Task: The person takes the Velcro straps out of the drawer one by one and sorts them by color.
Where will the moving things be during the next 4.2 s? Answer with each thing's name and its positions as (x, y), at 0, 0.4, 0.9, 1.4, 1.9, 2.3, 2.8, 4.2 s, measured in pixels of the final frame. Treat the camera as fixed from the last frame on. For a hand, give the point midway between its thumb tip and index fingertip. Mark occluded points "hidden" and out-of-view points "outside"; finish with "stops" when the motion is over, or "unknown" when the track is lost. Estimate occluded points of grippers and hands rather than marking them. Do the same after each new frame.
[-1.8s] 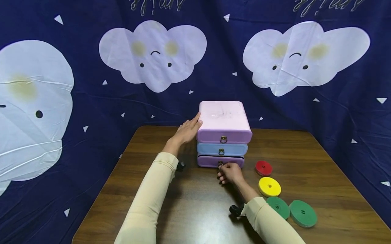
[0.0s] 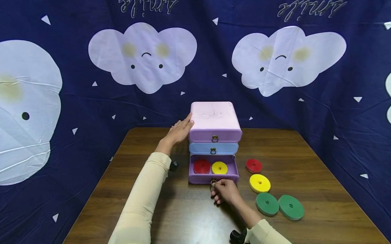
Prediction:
yellow Velcro strap roll: (219, 168) (219, 168) (219, 168) (219, 168) (219, 168) (219, 168) (219, 168) (228, 176)
right hand: (213, 187) (214, 192) (214, 197) (214, 198) (221, 181) (224, 161) (223, 159) (220, 175)

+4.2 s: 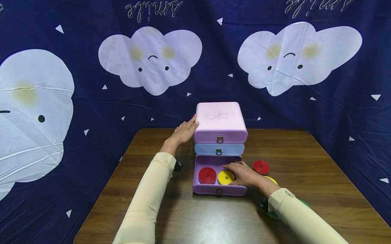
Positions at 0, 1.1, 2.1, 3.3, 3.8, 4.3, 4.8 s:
yellow Velcro strap roll: (226, 178) (228, 177) (232, 166) (285, 174) (289, 183) (289, 186) (289, 187)
right hand: (226, 177) (226, 178) (232, 168) (285, 174) (289, 183) (290, 186) (285, 177)

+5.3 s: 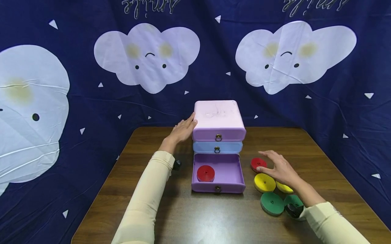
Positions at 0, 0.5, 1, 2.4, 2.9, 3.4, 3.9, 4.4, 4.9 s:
red Velcro strap roll: (205, 174) (205, 174) (205, 174) (205, 174) (207, 173) (211, 169) (220, 164) (234, 156) (258, 150)
right hand: (259, 162) (227, 162) (213, 166) (206, 174) (206, 173) (211, 169) (221, 164) (236, 156) (260, 149)

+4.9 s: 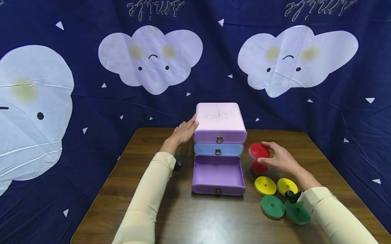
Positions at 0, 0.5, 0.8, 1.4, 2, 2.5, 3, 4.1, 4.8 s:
red Velcro strap roll: (259, 152) (271, 157) (277, 160) (277, 166) stops
right hand: (261, 151) (273, 156) (278, 160) (279, 166) (279, 167) (276, 156) (264, 153) (225, 199) (217, 196)

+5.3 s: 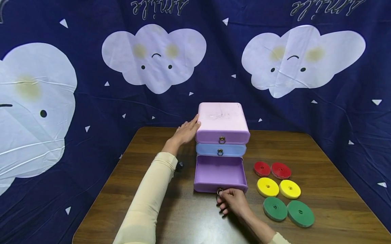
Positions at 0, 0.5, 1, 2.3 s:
purple drawer with ring pull: (221, 174) (220, 170) (220, 166) (219, 160)
right hand: (220, 195) (220, 186) (219, 175) (218, 164)

